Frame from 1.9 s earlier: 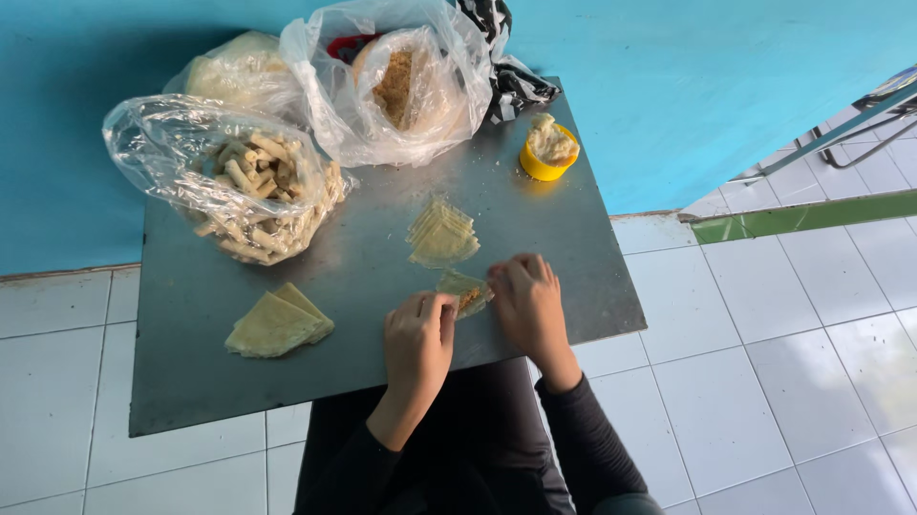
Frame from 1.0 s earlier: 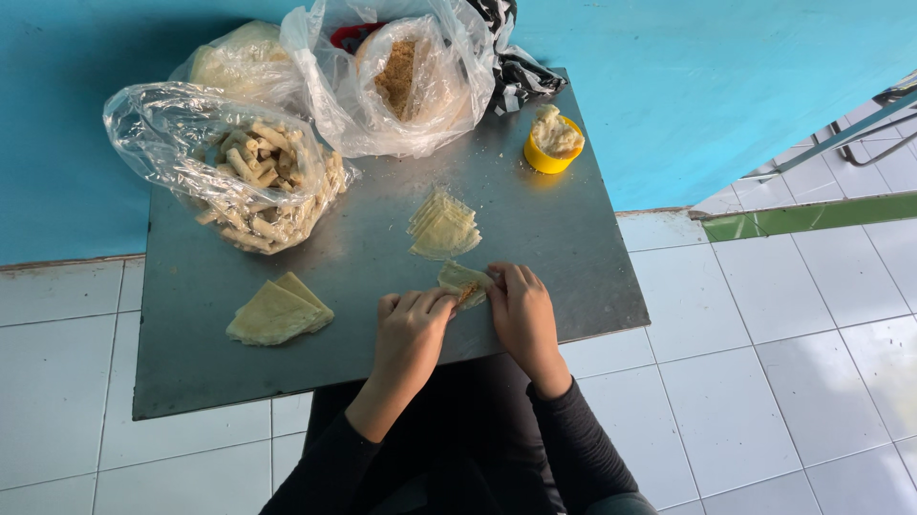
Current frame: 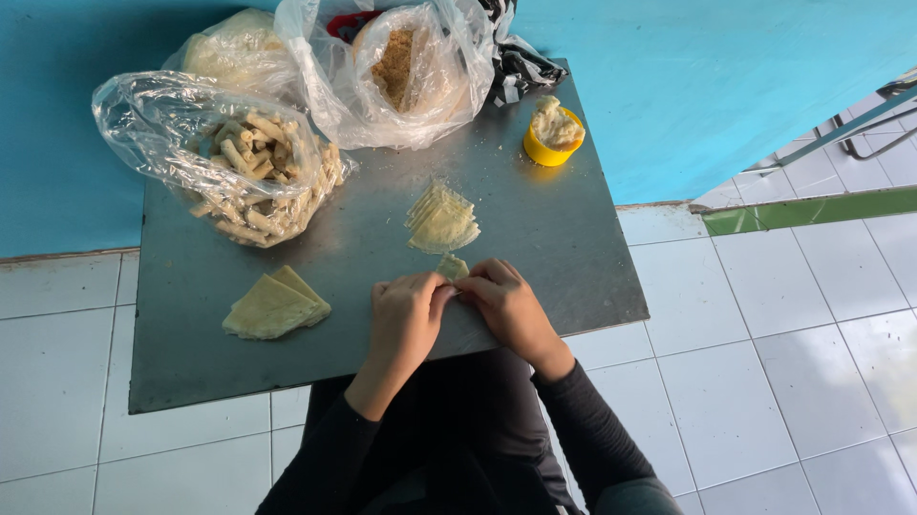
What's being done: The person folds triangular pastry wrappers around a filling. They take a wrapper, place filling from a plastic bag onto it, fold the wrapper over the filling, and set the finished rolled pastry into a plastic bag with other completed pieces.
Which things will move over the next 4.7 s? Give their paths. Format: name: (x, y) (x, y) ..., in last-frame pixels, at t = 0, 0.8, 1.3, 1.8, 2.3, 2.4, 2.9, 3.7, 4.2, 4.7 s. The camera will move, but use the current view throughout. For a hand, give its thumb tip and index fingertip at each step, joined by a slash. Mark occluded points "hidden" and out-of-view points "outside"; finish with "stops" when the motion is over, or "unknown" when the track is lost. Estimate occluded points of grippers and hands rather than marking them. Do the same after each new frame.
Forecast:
triangular pastry wrapper: (451, 272) (443, 292) (455, 306) (450, 299) (454, 314) (454, 307) hidden hidden hidden hidden
triangular pastry wrapper: hidden hidden hidden hidden hidden hidden hidden (457, 232) (438, 282) (455, 290)
left hand: (453, 291)/(447, 290) (442, 301)/(437, 304) (454, 314)/(443, 306) (443, 301)/(431, 299) (441, 315)/(425, 308) (439, 298)/(421, 285) (402, 259)/(389, 257) (420, 265)/(419, 250) (419, 278)/(409, 267) (430, 294)/(427, 282)
right hand: (466, 298)/(457, 281) (454, 307)/(457, 298) (461, 319)/(467, 301) (458, 299)/(461, 287) (464, 306)/(480, 284) (458, 288)/(474, 269) (488, 262)/(492, 257) (470, 213)/(469, 213) (440, 263)/(435, 242) (375, 137)/(389, 92)

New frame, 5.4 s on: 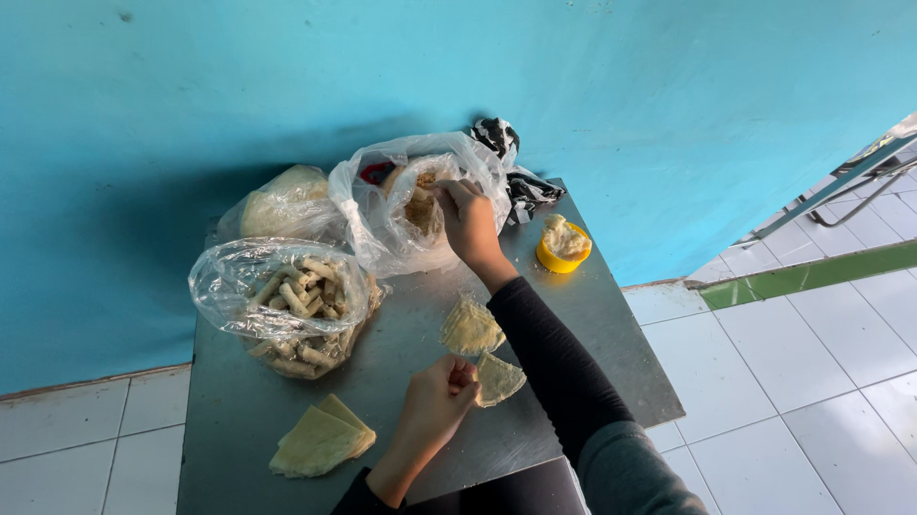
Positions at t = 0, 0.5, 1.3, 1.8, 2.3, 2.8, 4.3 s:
triangular pastry wrapper: (497, 379) (495, 379) (504, 385) (508, 386) (515, 390) stops
small clear plastic spoon: (428, 187) (439, 212) (519, 372) (524, 393) (534, 293) hidden hidden
left hand: (478, 384)/(474, 374) (477, 384)/(470, 370) (479, 388)/(474, 370) (484, 390)/(479, 369) (491, 389)/(489, 372) (502, 399)/(497, 384) (514, 388)/(507, 384)
right hand: (438, 193)/(437, 187) (462, 194)/(450, 202) (565, 359)/(548, 365) (568, 397)/(556, 398) (589, 301)/(567, 299) (538, 358)/(538, 346) (518, 386)/(523, 376)

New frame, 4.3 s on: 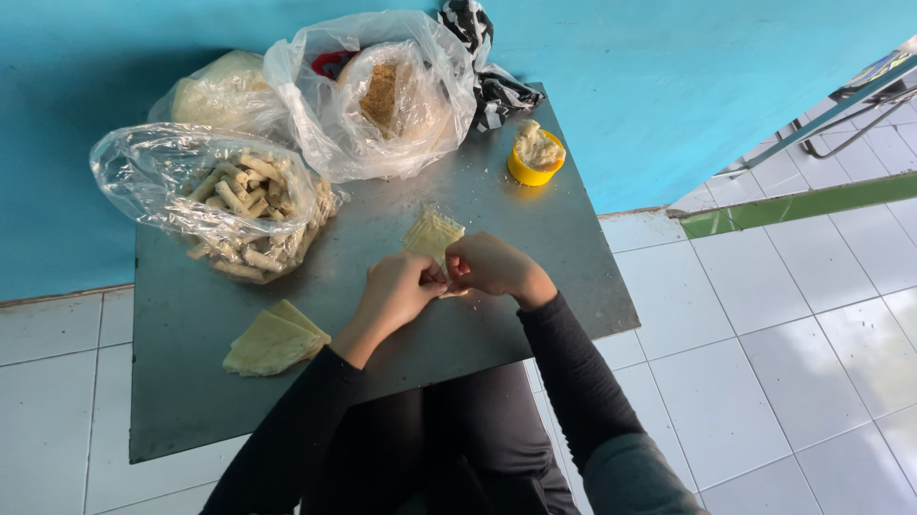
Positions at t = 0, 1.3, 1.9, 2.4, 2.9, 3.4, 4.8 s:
triangular pastry wrapper: hidden hidden hidden hidden (429, 233) (437, 237) (461, 272)
left hand: (447, 285)/(441, 281) (444, 281)/(435, 276) (431, 269)/(423, 251) (429, 229)/(407, 232) (408, 247)/(408, 235) (414, 257)/(411, 247) (442, 271)/(434, 256)
right hand: (455, 285)/(460, 276) (457, 281)/(458, 271) (454, 268)/(467, 252) (469, 228)/(472, 223) (429, 250)/(431, 244) (445, 246)/(445, 233) (442, 140)/(442, 122)

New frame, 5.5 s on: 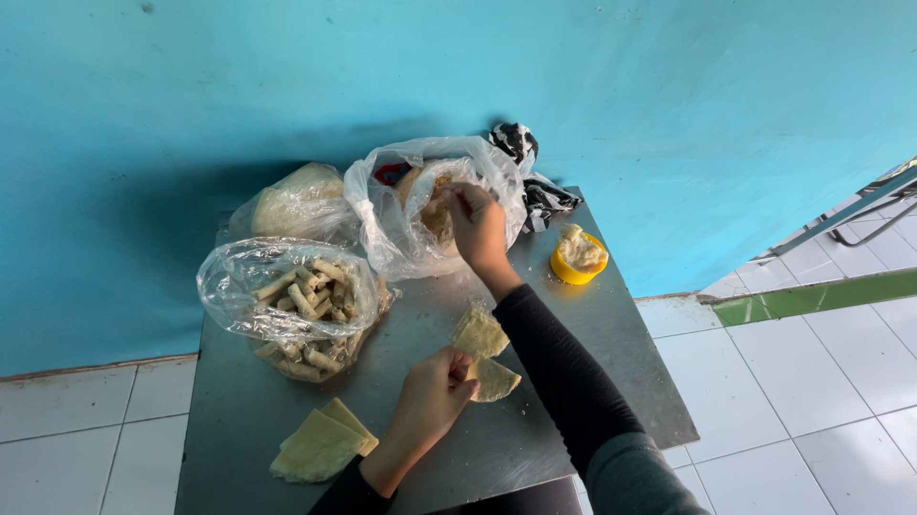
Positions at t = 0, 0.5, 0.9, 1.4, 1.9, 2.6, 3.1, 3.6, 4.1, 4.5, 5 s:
small clear plastic spoon: (443, 196) (447, 218) (457, 210) (510, 354) (501, 403) (532, 334) hidden hidden hidden hidden hidden
left hand: (478, 382)/(469, 360) (474, 390)/(464, 362) (473, 383)/(464, 360) (468, 387)/(460, 363) (468, 390)/(461, 365) (470, 379)/(468, 362) (482, 385)/(474, 366) (484, 394)/(482, 386) (485, 402)/(486, 391) (483, 410)/(483, 394) (481, 392)/(477, 385)
right hand: (447, 195)/(444, 189) (462, 209)/(455, 211) (497, 199)/(485, 201) (560, 338)/(545, 340) (527, 414)/(523, 406) (577, 340)/(565, 339) (503, 333)/(513, 306) (518, 392)/(522, 386) (517, 396)/(524, 388) (504, 404)/(502, 385) (498, 405)/(492, 387)

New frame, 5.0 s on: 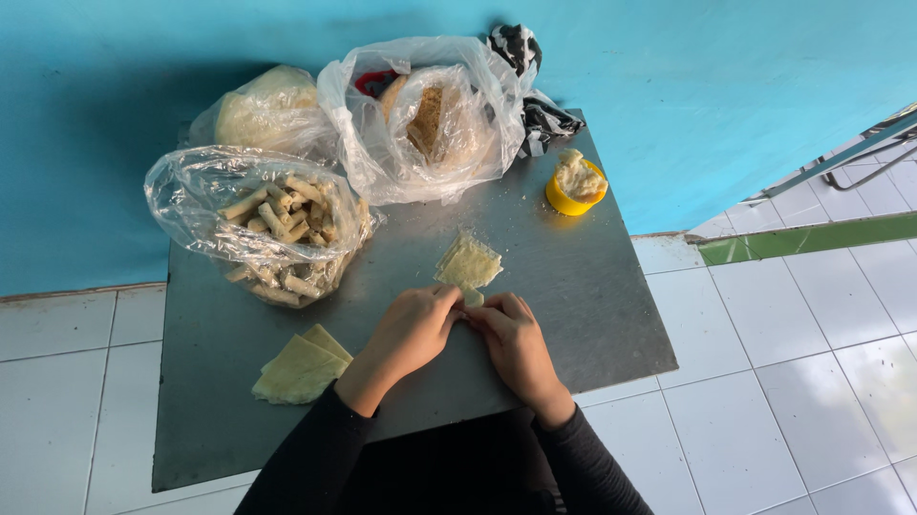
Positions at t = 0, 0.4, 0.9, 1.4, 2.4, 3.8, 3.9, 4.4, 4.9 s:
left hand: (458, 314)/(455, 308) (464, 304)/(460, 299) (467, 302)/(450, 299) (464, 308)/(457, 303) (458, 282)/(448, 271) (450, 279)/(445, 270) (449, 284)/(443, 268) stops
right hand: (475, 327)/(470, 310) (469, 301)/(475, 293) (472, 303)/(483, 293) (477, 307)/(482, 299) (474, 279)/(488, 267) (474, 199)/(474, 186) (457, 164)/(457, 147) (433, 124)/(437, 119) (462, 117)/(453, 123)

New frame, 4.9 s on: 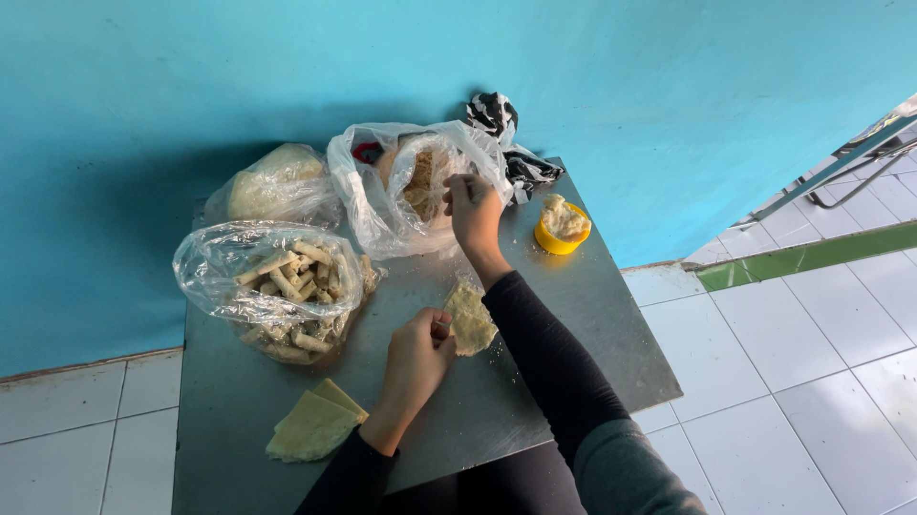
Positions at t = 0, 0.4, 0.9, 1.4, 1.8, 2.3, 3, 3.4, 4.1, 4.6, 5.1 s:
triangular pastry wrapper: (471, 329) (474, 337) (471, 338) (476, 340) (479, 337) (477, 337) (472, 338) (477, 362) (476, 355) (476, 351) (476, 360)
small clear plastic spoon: (434, 193) (474, 240) (485, 348) (506, 278) hidden hidden hidden hidden hidden hidden hidden
left hand: (453, 336)/(446, 318) (451, 334)/(447, 326) (447, 333)/(442, 320) (452, 334)/(452, 325) (463, 347)/(459, 334) (473, 362)/(463, 352) (468, 344)/(461, 347) (472, 359)/(462, 350) (476, 356)/(465, 349) (471, 352)/(464, 345) (463, 352)/(448, 341)
right hand: (454, 175)/(446, 181) (524, 233)/(508, 238) (517, 359)/(507, 355) (538, 297)/(528, 289) (463, 255)/(470, 231) (494, 338)/(496, 328) (475, 346)/(471, 335) (484, 353)/(487, 346) (485, 360)/(488, 348) (486, 349)/(488, 341) (477, 339)/(488, 326)

